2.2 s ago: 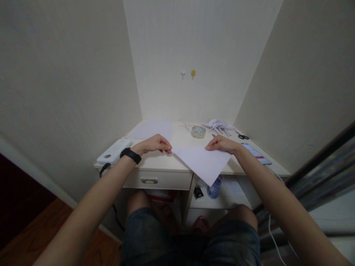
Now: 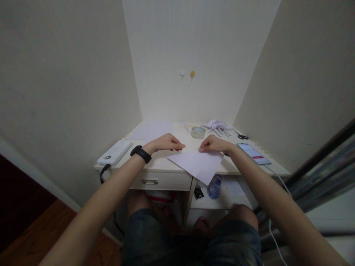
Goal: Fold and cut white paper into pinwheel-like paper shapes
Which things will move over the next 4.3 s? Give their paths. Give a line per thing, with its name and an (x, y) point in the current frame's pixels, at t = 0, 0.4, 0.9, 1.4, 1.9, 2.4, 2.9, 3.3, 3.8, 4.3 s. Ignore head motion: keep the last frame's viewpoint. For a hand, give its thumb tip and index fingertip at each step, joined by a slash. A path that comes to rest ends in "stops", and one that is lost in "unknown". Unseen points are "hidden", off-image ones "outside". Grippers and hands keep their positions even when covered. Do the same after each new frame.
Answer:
folded white paper: (200, 164) (192, 158) (194, 140) (198, 141) (197, 150) (198, 150) (199, 152) (197, 152) (190, 143) (191, 141)
left hand: (183, 149)/(181, 151) (185, 151)/(181, 153) (190, 140)/(187, 142) (183, 130)/(183, 133) (185, 145)/(183, 145) (186, 147)/(183, 147) (183, 147)/(184, 144) (180, 144)/(182, 139) (190, 133)/(186, 137) (192, 138)/(187, 141)
right hand: (201, 152)/(201, 154) (205, 140)/(206, 140) (197, 138)/(198, 137) (201, 141)/(199, 137) (197, 148)/(196, 143) (199, 149)/(198, 144) (201, 150)/(199, 145) (202, 150)/(198, 145) (198, 148)/(195, 139) (199, 136)/(197, 129)

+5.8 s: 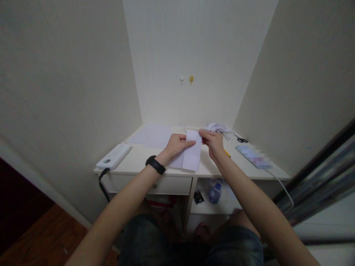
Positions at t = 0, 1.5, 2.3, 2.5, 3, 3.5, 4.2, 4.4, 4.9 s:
folded white paper: (190, 153) (188, 155) (187, 153) (187, 154) (186, 154) (184, 153) (188, 155) (192, 156) (201, 166)
left hand: (196, 143)/(193, 144) (193, 145)/(188, 146) (191, 143)/(185, 144) (191, 143)/(183, 146) (188, 142)/(183, 145) (187, 142)/(181, 143) (188, 145)/(183, 146) (186, 139)/(184, 140) (190, 151)/(187, 154)
right hand: (198, 131)/(200, 137) (192, 135)/(194, 138) (190, 145)/(194, 149) (191, 146)/(193, 150) (190, 151)/(194, 154) (190, 157)/(194, 157) (193, 149)/(193, 149) (195, 148)/(195, 147) (196, 154)/(195, 154)

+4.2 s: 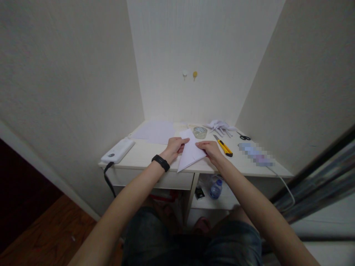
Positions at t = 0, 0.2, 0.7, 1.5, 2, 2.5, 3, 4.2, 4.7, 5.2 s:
folded white paper: (190, 151) (194, 152) (203, 162) (196, 153) (203, 160) (203, 159) (204, 167) (205, 158) (198, 160) (191, 154)
left hand: (191, 141)/(185, 142) (189, 135)/(187, 136) (193, 147)/(190, 150) (186, 145)/(185, 147) (192, 152)/(192, 153) (193, 149)/(192, 152) (195, 156)/(195, 158) (184, 155)/(184, 157) (188, 154)/(184, 157) (186, 157)/(187, 151)
right hand: (195, 145)/(195, 145) (198, 144)/(198, 144) (198, 150)/(198, 150) (205, 144)/(201, 142) (203, 148)/(203, 148) (204, 149)/(204, 149) (200, 156)/(204, 159) (207, 146)/(207, 145) (202, 149)/(202, 149) (200, 151)/(201, 153)

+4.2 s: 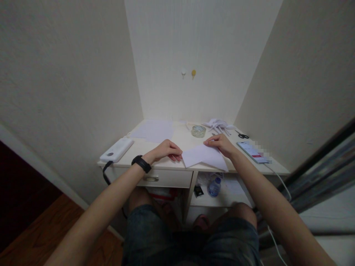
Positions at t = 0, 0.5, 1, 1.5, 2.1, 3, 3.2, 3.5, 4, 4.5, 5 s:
folded white paper: (203, 156) (196, 158) (190, 153) (196, 158) (195, 155) (196, 156) (196, 158) (194, 157) (187, 157) stops
left hand: (183, 154)/(183, 155) (187, 153)/(182, 156) (185, 155)/(185, 150) (193, 163)/(195, 159) (193, 162)/(194, 157) (195, 156)/(194, 147) (198, 157)/(199, 148) (195, 150)/(193, 150) (182, 157)/(177, 158) (185, 164)/(186, 158) (182, 159)/(184, 154)
right hand: (205, 144)/(205, 144) (200, 148)/(201, 147) (199, 149)/(199, 151) (193, 148)/(190, 145) (198, 152)/(196, 146) (197, 151)/(195, 144) (197, 152)/(194, 146) (197, 151)/(194, 146) (194, 152)/(194, 148) (190, 157)/(189, 150) (184, 162)/(186, 151)

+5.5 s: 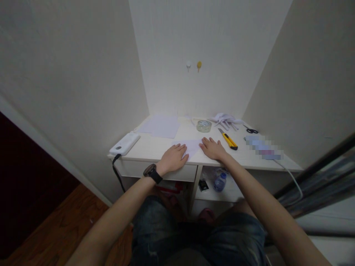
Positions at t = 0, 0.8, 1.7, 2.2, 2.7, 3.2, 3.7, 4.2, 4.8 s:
folded white paper: (192, 148) (184, 146) (184, 145) (184, 147) (183, 147) (186, 147) (197, 148) (191, 144) (191, 143)
left hand: (188, 156)/(187, 148) (203, 151)/(202, 144) (192, 162)/(188, 152) (182, 163)/(177, 156) (170, 143)/(173, 141) (183, 144)/(186, 134) (193, 147)/(192, 143) (190, 146)/(185, 144) (194, 157)/(196, 149)
right hand: (200, 145)/(201, 140) (202, 146)/(200, 140) (204, 147)/(201, 142) (204, 147)/(201, 142) (196, 146)/(194, 140) (189, 151)/(186, 145) (205, 139)/(204, 137) (196, 161)/(191, 153) (198, 155)/(194, 149)

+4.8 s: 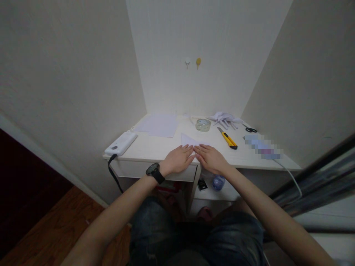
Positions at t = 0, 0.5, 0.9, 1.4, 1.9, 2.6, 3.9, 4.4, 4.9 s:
folded white paper: (190, 143) (192, 144) (195, 144) (199, 144) (199, 148) (196, 147) (191, 146) stops
yellow and black utility knife: (229, 139) (229, 139) (229, 139) (227, 136) (228, 140) (215, 150) (211, 150) stops
left hand: (194, 157)/(195, 149) (183, 153)/(185, 149) (181, 154)/(183, 149) (196, 144)/(196, 136) (197, 144)/(195, 140) (193, 141)/(189, 141) (201, 148)/(199, 141) (201, 148)/(199, 141) (189, 145)/(191, 139)
right hand: (198, 155)/(194, 148) (205, 155)/(202, 150) (215, 156)/(211, 152) (225, 138)/(229, 135) (231, 142)/(232, 144) (222, 151)/(215, 148) (207, 152)/(204, 149) stops

